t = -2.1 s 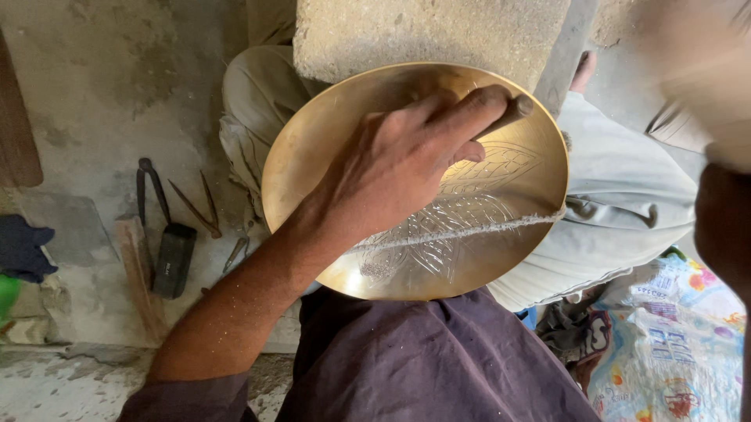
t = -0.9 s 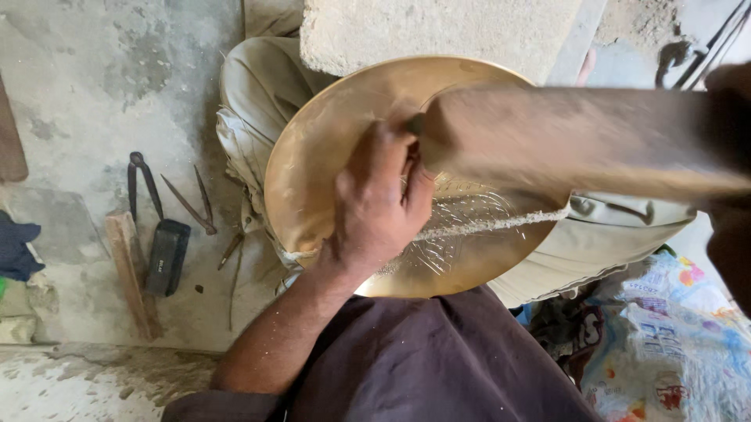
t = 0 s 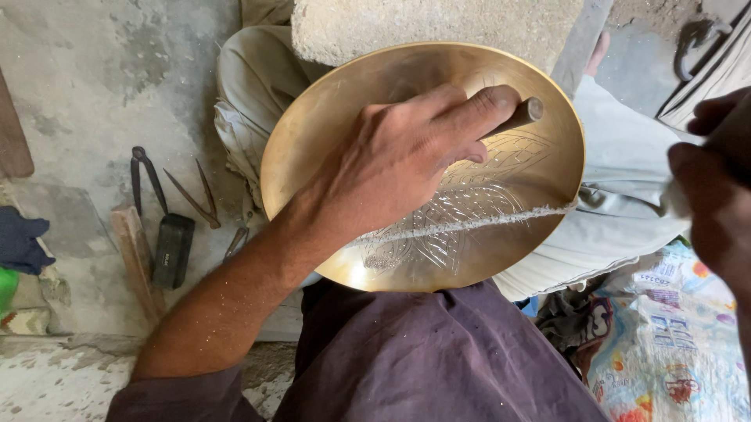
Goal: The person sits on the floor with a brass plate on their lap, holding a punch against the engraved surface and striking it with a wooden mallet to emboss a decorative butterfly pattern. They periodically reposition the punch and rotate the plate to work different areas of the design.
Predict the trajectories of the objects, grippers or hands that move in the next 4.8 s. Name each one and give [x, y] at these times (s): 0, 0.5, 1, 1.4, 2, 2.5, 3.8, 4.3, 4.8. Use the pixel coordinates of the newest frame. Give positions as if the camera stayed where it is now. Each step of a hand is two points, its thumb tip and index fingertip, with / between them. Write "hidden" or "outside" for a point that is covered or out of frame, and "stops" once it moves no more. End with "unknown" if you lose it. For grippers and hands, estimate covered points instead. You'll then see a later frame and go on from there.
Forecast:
metal engraving punch: [505, 123] [423, 138] [406, 142] [391, 146] [458, 136] [529, 183] [414, 150] [405, 148] [462, 146]
wooden mallet stick: [733, 141] [726, 71] [556, 122] [595, 42] [680, 104] [697, 220] [642, 95] [660, 90] [688, 125]
left hand: [482, 144]/[505, 107] [440, 150]/[422, 125] [415, 160]/[393, 153] [420, 152]/[400, 141] [471, 146]/[458, 122] [485, 159]/[518, 155] [437, 161]/[413, 138] [432, 160]/[405, 142] [465, 169]/[467, 134]
right hand: [691, 161]/[710, 129] [688, 145]/[711, 115] [660, 151]/[688, 123] [679, 121]/[712, 92] [679, 157]/[716, 136] [634, 213]/[671, 198] [660, 163]/[668, 138] [650, 170]/[658, 146] [654, 188]/[664, 164]

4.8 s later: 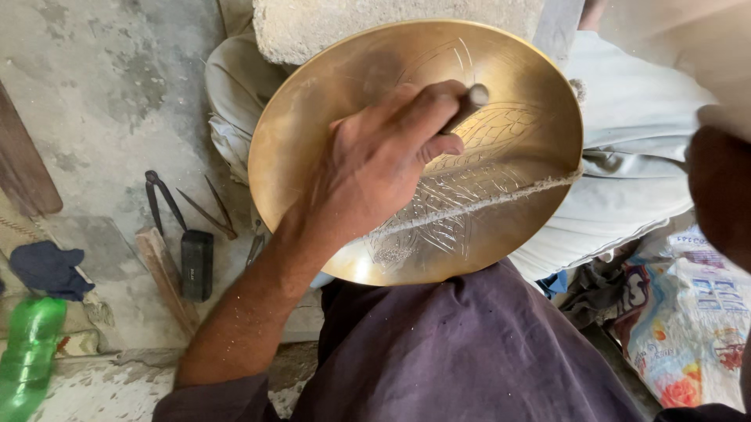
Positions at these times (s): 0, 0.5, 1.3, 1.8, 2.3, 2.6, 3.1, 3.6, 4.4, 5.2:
metal engraving punch: [455, 116] [491, 129] [486, 126] [461, 123] [453, 96] [455, 103] [419, 105] [443, 88] [266, 298] [272, 295]
wooden mallet stick: [710, 59] [695, 142] [683, 178] [701, 174] [659, 39] [659, 48] [658, 15] [749, 43] [660, 259] [638, 285]
left hand: [462, 140]/[459, 103] [467, 140]/[497, 112] [458, 140]/[485, 113] [440, 134]/[444, 111] [445, 121]/[441, 80] [436, 116]/[445, 87] [434, 120]/[414, 85] [438, 116]/[429, 89] [289, 304]/[271, 291] [299, 303]/[283, 276]
right hand: [678, 135]/[686, 107] [650, 162]/[660, 136] [653, 192]/[647, 176] [666, 169]/[667, 173] [658, 121]/[657, 135] [681, 107]/[682, 113] [706, 95]/[708, 85] [706, 97]/[711, 65] [613, 241]/[641, 225] [601, 270]/[642, 252]

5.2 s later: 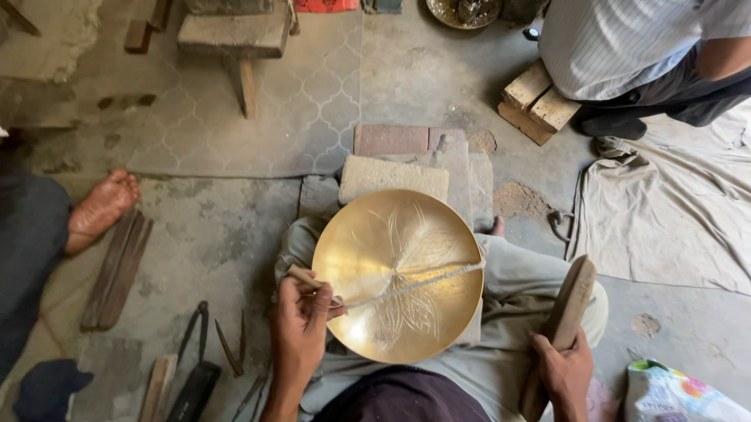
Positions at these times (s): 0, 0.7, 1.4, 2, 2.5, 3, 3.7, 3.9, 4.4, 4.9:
metal engraving punch: [313, 284] [393, 183] [417, 197] [422, 205] [421, 204] [401, 191] [392, 183] [391, 185] [400, 190] [391, 186]
wooden mallet stick: [560, 334] [525, 221] [505, 225] [489, 280] [508, 267] [486, 194] [492, 155] [498, 148] [504, 198] [495, 183]
left hand: [330, 286]/[321, 277] [405, 188]/[393, 177] [409, 201]/[423, 195] [409, 205]/[434, 204] [405, 204]/[434, 199] [402, 201]/[405, 188] [399, 190]/[395, 170] [399, 191]/[393, 170] [399, 197]/[410, 179] [396, 194]/[394, 174]
right hand: [529, 321]/[553, 312] [505, 237]/[527, 212] [495, 245]/[509, 207] [492, 299]/[505, 265] [502, 285]/[521, 254] [503, 210]/[499, 177] [494, 177]/[494, 139] [497, 168]/[500, 129] [505, 204]/[502, 170] [499, 187]/[493, 164]

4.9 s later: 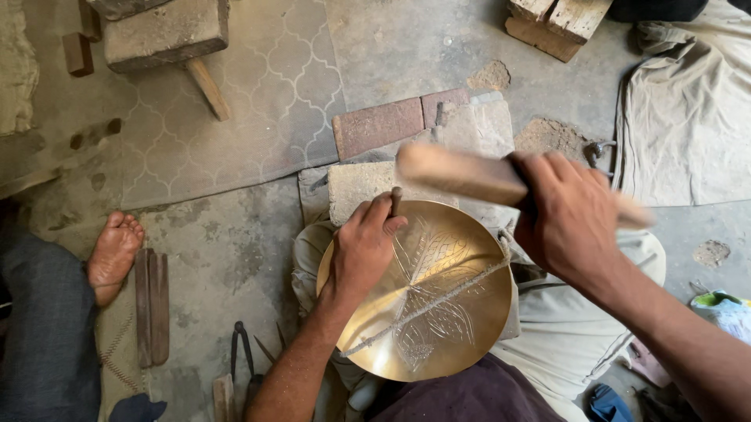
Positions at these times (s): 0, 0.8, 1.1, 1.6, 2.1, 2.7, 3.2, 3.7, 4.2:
metal engraving punch: [394, 210] [419, 216] [381, 211] [406, 215] [443, 227] [389, 220] [382, 218] [391, 218] [424, 219]
wooden mallet stick: [522, 188] [542, 226] [549, 229] [558, 215] [545, 245] [489, 169] [489, 152] [521, 176] [535, 202]
left hand: [403, 218]/[395, 195] [404, 224]/[421, 204] [396, 218]/[386, 206] [414, 228]/[406, 198] [418, 233]/[440, 218] [399, 223]/[389, 201] [393, 227]/[377, 211] [401, 224]/[386, 209] [418, 229]/[423, 207]
right hand: [528, 192]/[516, 163] [543, 244]/[543, 203] [560, 240]/[554, 205] [557, 216]/[549, 192] [542, 253]/[549, 228] [506, 180]/[487, 155] [503, 180]/[474, 157] [542, 186]/[517, 157] [540, 208]/[534, 181]

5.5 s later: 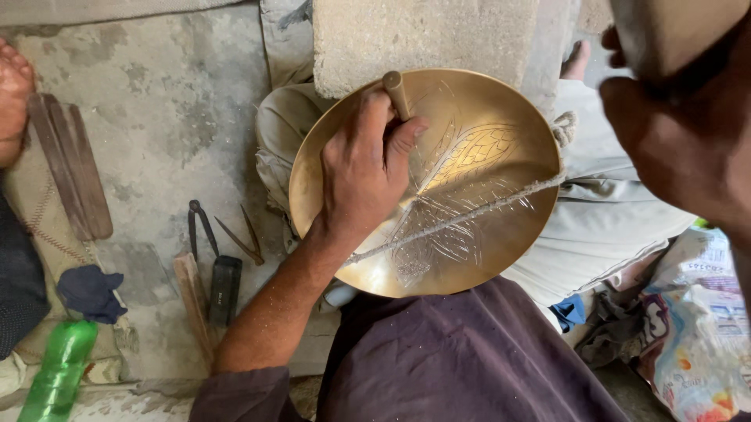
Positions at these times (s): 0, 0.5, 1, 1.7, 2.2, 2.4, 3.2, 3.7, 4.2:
metal engraving punch: [404, 108] [432, 108] [494, 146] [479, 110] [447, 104] [405, 112] [376, 125] [407, 111] [456, 111]
wooden mallet stick: [681, 41] [704, 51] [597, 190] [646, 156] [630, 99] [610, 53] [513, 25] [651, 57] [672, 76]
left hand: [424, 119]/[399, 97] [448, 129]/[434, 100] [450, 146]/[483, 135] [459, 135]/[475, 98] [444, 119]/[458, 88] [427, 121]/[409, 90] [405, 128]/[385, 129] [431, 123]/[403, 113] [456, 128]/[454, 98]
right hand: [646, 73]/[623, 25] [634, 93]/[659, 34] [589, 190]/[626, 156] [653, 171]/[664, 129] [655, 93]/[649, 64] [655, 71]/[639, 23] [595, 61]/outside [685, 70]/[665, 15] [681, 108]/[696, 49]

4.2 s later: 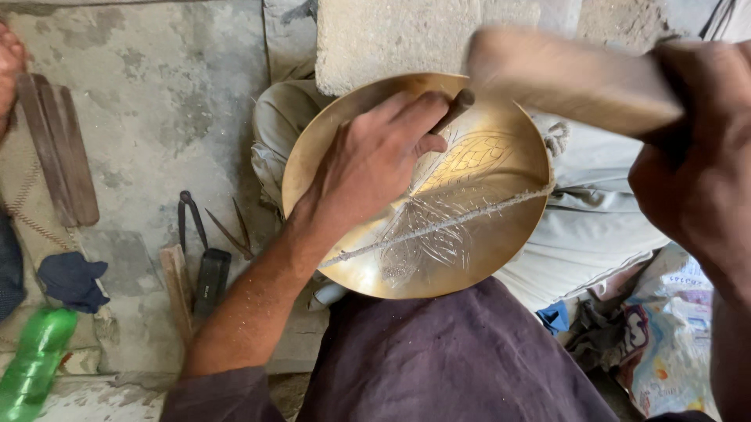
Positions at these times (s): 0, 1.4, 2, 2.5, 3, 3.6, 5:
metal engraving punch: [445, 120] [397, 127] [412, 115] [461, 135] [474, 164] [423, 124] [459, 131]
wooden mallet stick: [645, 100] [565, 87] [666, 63] [656, 150] [568, 211] [652, 100] [618, 170]
left hand: [444, 136]/[443, 107] [411, 138]/[391, 117] [428, 133]/[408, 107] [438, 149]/[459, 128] [439, 163]/[465, 150] [434, 148]/[418, 116] [444, 153]/[453, 117]
right hand: [654, 130]/[668, 76] [603, 109]/[573, 46] [648, 106]/[658, 46] [593, 177]/[628, 127] [568, 214]/[587, 193] [617, 144]/[635, 102] [622, 198]/[634, 167]

